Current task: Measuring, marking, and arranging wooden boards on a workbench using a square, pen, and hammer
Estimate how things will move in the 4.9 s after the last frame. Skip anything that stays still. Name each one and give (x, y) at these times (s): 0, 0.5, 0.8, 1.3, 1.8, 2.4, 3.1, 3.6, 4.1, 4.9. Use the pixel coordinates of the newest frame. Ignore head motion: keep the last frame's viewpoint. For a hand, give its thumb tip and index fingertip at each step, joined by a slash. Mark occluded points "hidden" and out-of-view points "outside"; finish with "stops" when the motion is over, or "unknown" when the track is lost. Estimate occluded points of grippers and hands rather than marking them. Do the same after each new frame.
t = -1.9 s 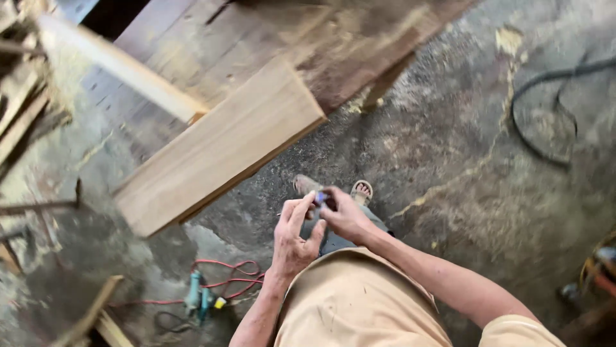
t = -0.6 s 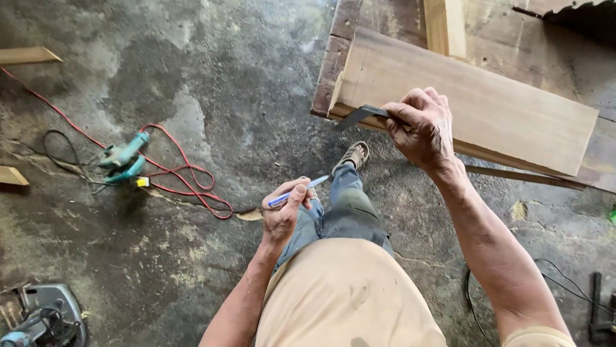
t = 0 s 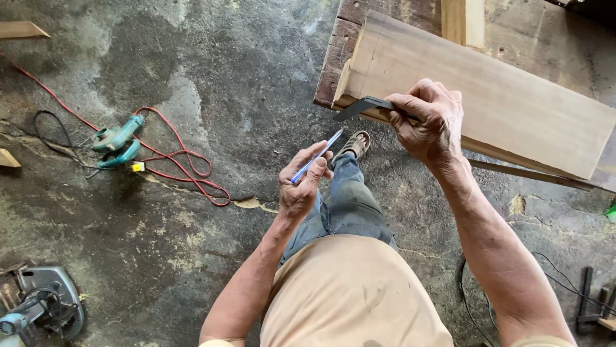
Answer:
blue and white pen: (317, 156) (321, 151) (323, 148) (327, 140) (329, 142) (333, 143) (333, 145) (336, 142) (333, 141) (305, 201)
metal try square: (362, 105) (363, 105) (362, 105) (364, 105) (363, 105) (363, 106) (363, 106) (364, 105) (362, 105) (346, 186)
left hand: (323, 159)/(324, 145) (328, 154)/(328, 137) (330, 151)/(329, 135) (334, 145)/(333, 125) (337, 146)/(335, 125) (341, 147)/(339, 125) (342, 149)/(340, 126) (345, 147)/(343, 123) (341, 144)/(339, 122) (320, 196)/(324, 198)
right hand: (389, 111)/(389, 105) (388, 110)/(387, 104) (388, 109)/(388, 104) (388, 108)/(388, 103) (387, 107)/(388, 102) (388, 108)/(388, 102) (388, 110)/(387, 102) (387, 108)/(387, 101) (386, 108)/(386, 101) (376, 187)/(374, 186)

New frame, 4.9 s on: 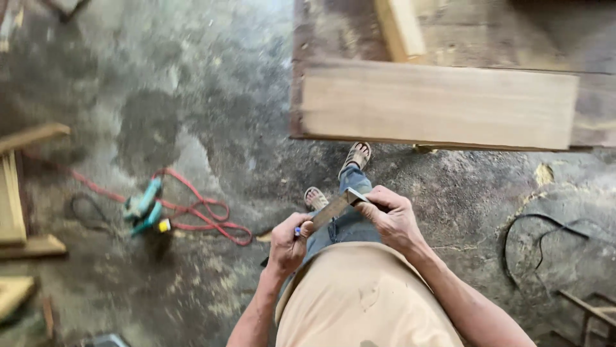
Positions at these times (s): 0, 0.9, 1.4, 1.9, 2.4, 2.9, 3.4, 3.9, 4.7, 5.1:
blue and white pen: (297, 231) (275, 17) (294, 14) (256, 82) (267, 98) outside outside outside (453, 53) (462, 43)
metal try square: (333, 208) (319, 4) (336, 6) stops
wide wooden board: (438, 105) (438, 105) (438, 105) (438, 105) (435, 109) (518, 79) (565, 29) outside stops
narrow wooden board with reddish edge: (399, 27) (399, 27) (399, 27) (399, 27) (399, 27) (399, 27) (399, 27) outside (462, 62) (606, 79)
narrow pale wooden board: hidden hidden hidden hidden hidden hidden (417, 111) (417, 111) (417, 111) (430, 105)
left hand: (309, 223)/(315, 223) (284, 19)/(287, 13) (295, 16)/outside (264, 60)/(271, 55) (280, 86)/(285, 78) (345, 3)/(343, 13) outside/(437, 0) outside (462, 75)/(455, 56) (468, 74)/(466, 42)
right hand: (356, 204)/(355, 204) (585, 143)/(583, 138) (566, 151)/(555, 145) (584, 137)/(570, 124) (569, 109)/(563, 94) outside outside outside (434, 165)/(456, 125) (442, 134)/(449, 93)

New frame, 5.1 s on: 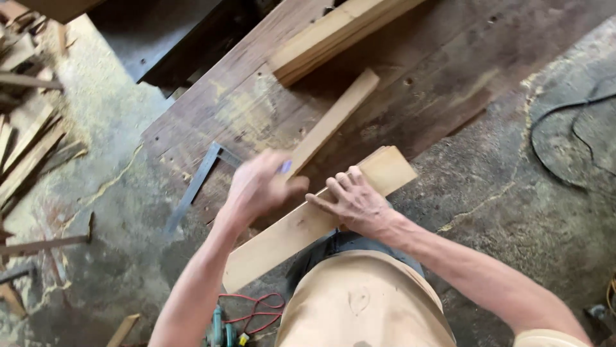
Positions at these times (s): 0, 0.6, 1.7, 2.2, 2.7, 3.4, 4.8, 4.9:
blue and white pen: (283, 168) (251, 228) (179, 211) (194, 220) (221, 215) (335, 163) (383, 117) (396, 122)
metal try square: (202, 173) (202, 173) (203, 169) (203, 192) (225, 176) (272, 128) stops
narrow pale wooden board: (310, 202) (326, 170) (462, 76) (447, 92) (438, 88) (447, 96) (485, 48) (492, 51)
left hand: (304, 186)/(288, 160) (286, 223)/(269, 208) (194, 206)/(185, 183) (202, 226)/(191, 213) (233, 206)/(229, 212) (363, 160)/(319, 141) (391, 121)/(364, 84) (398, 125)/(387, 91)
right hand: (335, 215)/(309, 196) (362, 159)/(349, 147) (497, 86)/(450, 41) (551, 31)/(561, 9) (530, 30)/(550, 3) (543, 28)/(551, 11) outside outside

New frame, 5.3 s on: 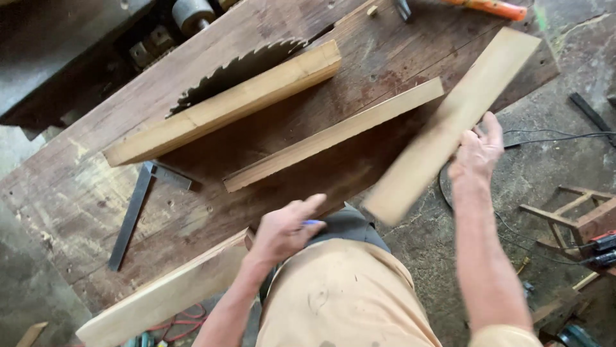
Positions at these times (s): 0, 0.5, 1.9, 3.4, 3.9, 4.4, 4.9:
blue and white pen: (309, 224) (217, 257) (227, 209) (222, 203) (220, 212) (209, 216) (207, 217)
narrow wooden board with reddish edge: (335, 134) (335, 134) (333, 132) (330, 141) (322, 149) stops
narrow pale wooden board: (450, 125) (497, 136) (336, 152) (335, 160) (330, 167) (332, 169) (346, 166)
left hand: (321, 224)/(322, 196) (237, 245)/(227, 224) (245, 208)/(218, 186) (234, 216)/(222, 177) (233, 222)/(215, 183) (223, 229)/(201, 189) (223, 226)/(206, 194)
right hand: (457, 133)/(481, 123) (473, 158)/(493, 143) (431, 111)/(444, 85) (434, 117)/(441, 97) (424, 130)/(427, 112) (386, 153)/(404, 111) (328, 193)/(290, 155)

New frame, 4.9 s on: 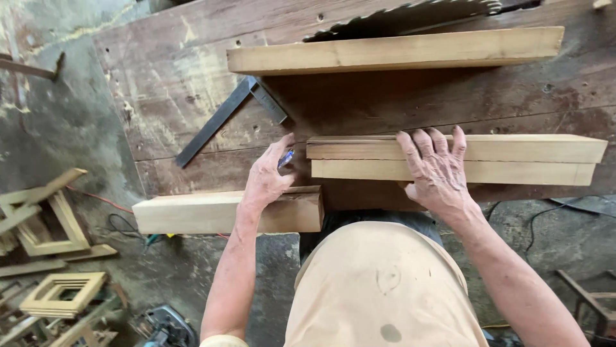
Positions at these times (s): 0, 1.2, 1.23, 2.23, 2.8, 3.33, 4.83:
blue and white pen: (286, 159) hidden hidden (310, 139) (213, 119) (199, 140) (339, 224)
metal try square: (225, 109) (225, 109) (225, 109) (225, 109) (225, 103) (228, 103) (329, 165)
narrow pale wooden board: (454, 172) (437, 159) stops
left hand: (297, 175)/(295, 137) (265, 133)/(271, 111) (265, 133)/(271, 111) (304, 151)/(317, 129) (215, 130)/(211, 121) (215, 142)/(206, 127) (341, 216)/(326, 200)
right hand: (414, 189)/(401, 134) (413, 114)/(394, 131) (404, 115)/(389, 129) (426, 171)/(404, 124) (402, 174)/(399, 128) (416, 174)/(401, 127) (359, 177)/(342, 130)

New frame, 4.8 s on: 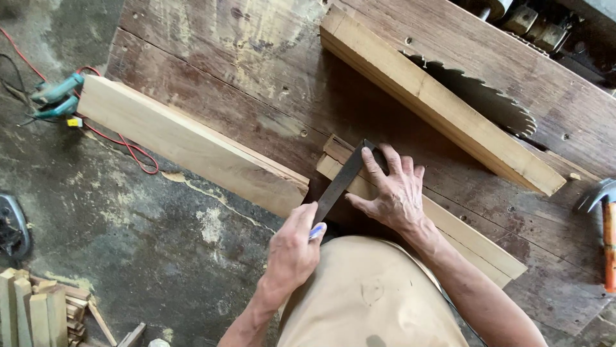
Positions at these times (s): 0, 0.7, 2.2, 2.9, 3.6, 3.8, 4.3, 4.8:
blue and white pen: (316, 232) (288, 210) (326, 175) (325, 171) (307, 203) (307, 194) (505, 234) outside
metal try square: (345, 177) (337, 170) (345, 158) (345, 158) (336, 169) (340, 182) (462, 289) outside
left hand: (322, 226)/(314, 203) (308, 204)/(307, 195) (333, 171)/(340, 161) (332, 169)/(341, 157) (315, 200)/(316, 193) (303, 204)/(299, 206) (413, 258)/(461, 248) outside
right hand: (349, 199)/(364, 151) (343, 192)/(351, 149) (342, 190)/(350, 150) (343, 191)/(350, 150) (342, 192)/(349, 152) (353, 202)/(367, 169) (489, 226)/(449, 207) outside

